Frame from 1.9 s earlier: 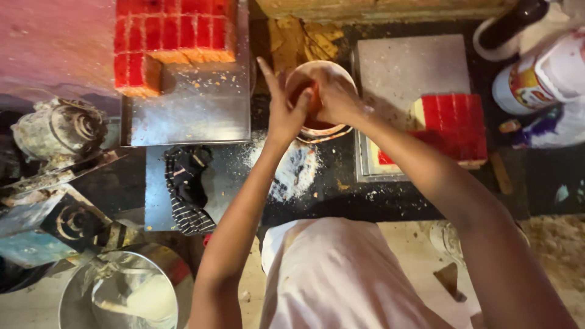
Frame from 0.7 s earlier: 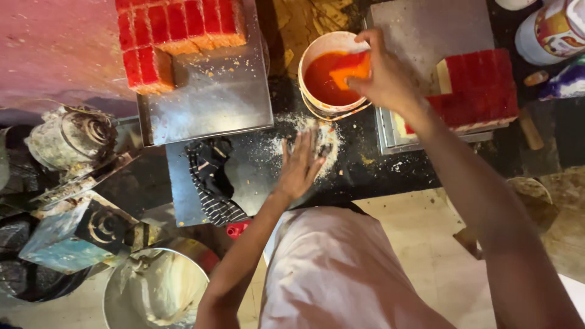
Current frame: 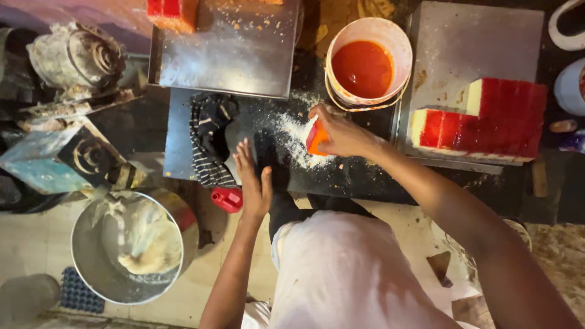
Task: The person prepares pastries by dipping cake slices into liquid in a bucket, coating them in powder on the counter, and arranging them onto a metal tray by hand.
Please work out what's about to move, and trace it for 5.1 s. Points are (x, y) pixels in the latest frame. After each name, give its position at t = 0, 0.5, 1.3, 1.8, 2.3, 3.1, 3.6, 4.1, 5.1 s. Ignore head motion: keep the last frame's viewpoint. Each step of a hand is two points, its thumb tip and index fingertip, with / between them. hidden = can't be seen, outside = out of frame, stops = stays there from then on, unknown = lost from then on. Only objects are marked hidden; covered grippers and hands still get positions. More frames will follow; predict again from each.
red-topped cake slice: (317, 137) (311, 135) (313, 131) (210, 22) (205, 11) (206, 18) stops
red-topped cake slice: (485, 98) (485, 98) (485, 98) (485, 98) (485, 98) (479, 88) (476, 82) (392, 68) (378, 80)
left hand: (266, 166)/(237, 146) (252, 162)/(224, 137) (204, 132)/(162, 100) (179, 81)/(132, 40) (183, 82)/(142, 41) (283, 145)/(276, 111) (333, 163)/(331, 128) (320, 166)/(306, 133) (309, 146)/(311, 103)
right hand: (322, 141)/(315, 113) (314, 150)/(307, 114) (318, 132)/(333, 105) (208, 42)/(234, 3) (217, 43)/outside (459, 109)/(487, 92) (454, 93)/(485, 65) (381, 90)/(397, 39) (375, 85)/(389, 51)

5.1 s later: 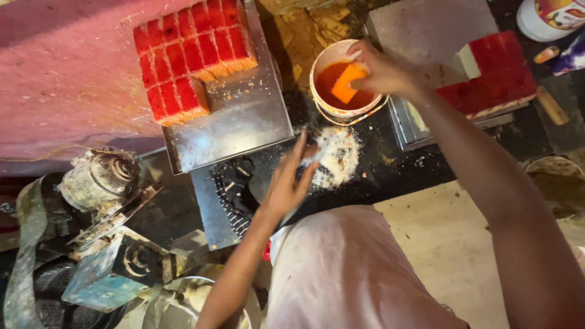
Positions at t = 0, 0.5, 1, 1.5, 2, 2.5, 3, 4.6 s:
red-topped cake slice: (349, 82) (358, 62) (348, 83) (344, 81) (350, 92) (331, 148) (321, 151) (202, 86)
left hand: (316, 162)/(302, 126) (350, 74)/(305, 39) (324, 146)/(293, 120) (357, 202)/(355, 170) (338, 173)/(313, 140) (292, 192)/(265, 164) (296, 197)/(260, 168) (181, 155)/(132, 141)
right hand: (348, 87)/(347, 54) (351, 92)/(359, 32) (351, 96)/(341, 60) (345, 88)/(340, 59) (341, 103)/(355, 64) (334, 159)/(329, 131) (329, 167)/(315, 137) (226, 103)/(211, 59)

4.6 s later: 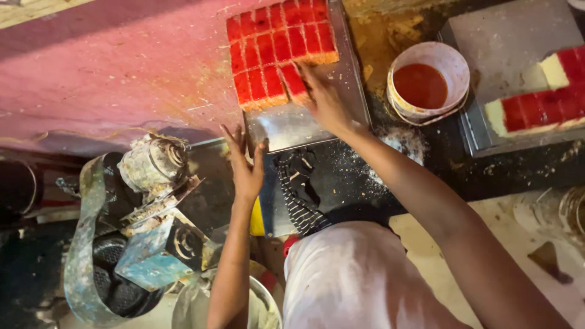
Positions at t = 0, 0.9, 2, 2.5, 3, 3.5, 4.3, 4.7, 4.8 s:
red-topped cake slice: (562, 68) (540, 71) (435, 85) (439, 75) (454, 80) (456, 77) (428, 87) (468, 72) (469, 75)
left hand: (262, 145)/(220, 127) (368, 182)/(362, 152) (425, 174)/(397, 148) (388, 165)/(359, 136) (427, 95)/(402, 46) (436, 78)/(392, 45) (460, 206)/(460, 173) (417, 184)/(381, 160) (426, 177)/(387, 156)
right hand: (305, 100)/(304, 56) (519, 85)/(540, 64) (432, 105)/(426, 62) (444, 73)/(438, 55) (434, 93)/(441, 55) (435, 99)/(437, 54) (421, 95)/(425, 64) (448, 83)/(471, 45) (449, 84)/(473, 45)

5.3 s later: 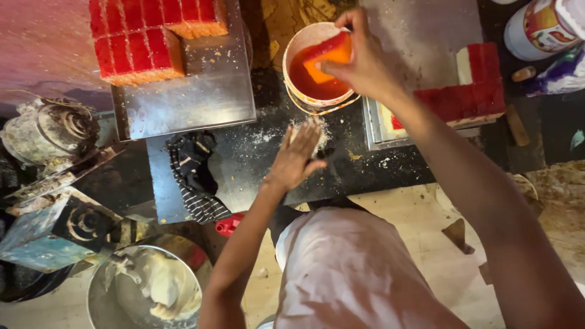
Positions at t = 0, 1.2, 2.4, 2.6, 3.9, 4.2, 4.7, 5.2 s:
red-topped cake slice: (328, 58) (295, 137) (185, 47) (190, 55) (178, 45) stops
red-topped cake slice: (473, 64) (473, 64) (473, 64) (473, 64) (450, 63) (434, 57) (396, 43) (312, 76)
left hand: (325, 164)/(315, 127) (243, 187)/(218, 151) (128, 128)/(74, 114) (133, 127)/(89, 110) (234, 125)/(186, 103) (266, 137)/(217, 112) (285, 150)/(240, 126) (269, 169)/(221, 154)
right hand: (320, 66)/(343, 23) (294, 154)/(295, 116) (189, 57)/(199, 22) (193, 84)/(206, 32) (443, 77)/(449, 58) (419, 57)/(436, 37) (386, 61)/outside (321, 93)/(308, 54)

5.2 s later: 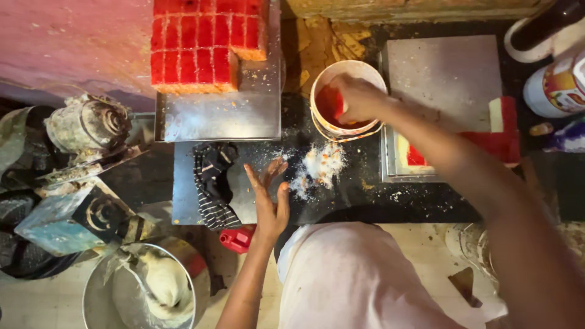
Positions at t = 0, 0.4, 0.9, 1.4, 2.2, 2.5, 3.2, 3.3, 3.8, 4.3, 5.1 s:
red-topped cake slice: (336, 103) (341, 99) (353, 85) (343, 113) (367, 90) (357, 109) (313, 158) (311, 154) (312, 154) (304, 162) (244, 65)
left hand: (285, 183)/(244, 163) (300, 140)/(265, 108) (345, 93)/(311, 48) (304, 129)/(264, 102) (354, 174)/(343, 144) (345, 191)/(344, 157) (256, 197)/(244, 169) (256, 198)/(242, 170) (260, 194)/(242, 168) (254, 195)/(232, 171) (153, 142)/(118, 120)
right hand: (342, 120)/(335, 83) (340, 110)/(339, 87) (346, 106)/(353, 51) (347, 125)/(339, 89) (358, 95)/(373, 58) (353, 113)/(372, 74) (317, 167)/(310, 139) (317, 163)/(309, 136) (312, 166)/(315, 135) (308, 162)/(314, 133) (255, 89)/(267, 42)

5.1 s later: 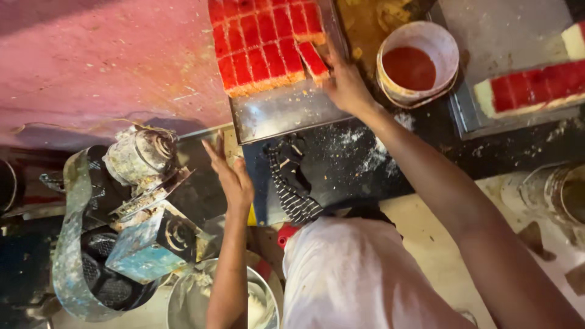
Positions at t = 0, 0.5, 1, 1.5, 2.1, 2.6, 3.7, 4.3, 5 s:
red-topped cake slice: (576, 40) (576, 40) (543, 39) (505, 37) (429, 65) (418, 75) (402, 80) (400, 80) (457, 58)
left hand: (238, 157)/(203, 141) (264, 138)/(229, 120) (304, 109)/(267, 96) (445, 94)/(423, 70) (399, 86)/(395, 79) (407, 184)/(409, 163) (386, 186)/(368, 161) (406, 173)/(372, 157) (439, 155)/(428, 124)
right hand: (318, 85)/(331, 33) (321, 82)/(325, 32) (544, 48)/(562, 26) (513, 43)/(520, 13) (427, 97)/(422, 30) (426, 81)/(417, 44) (410, 93)/(393, 61) (403, 94)/(401, 58) (433, 76)/(462, 18)

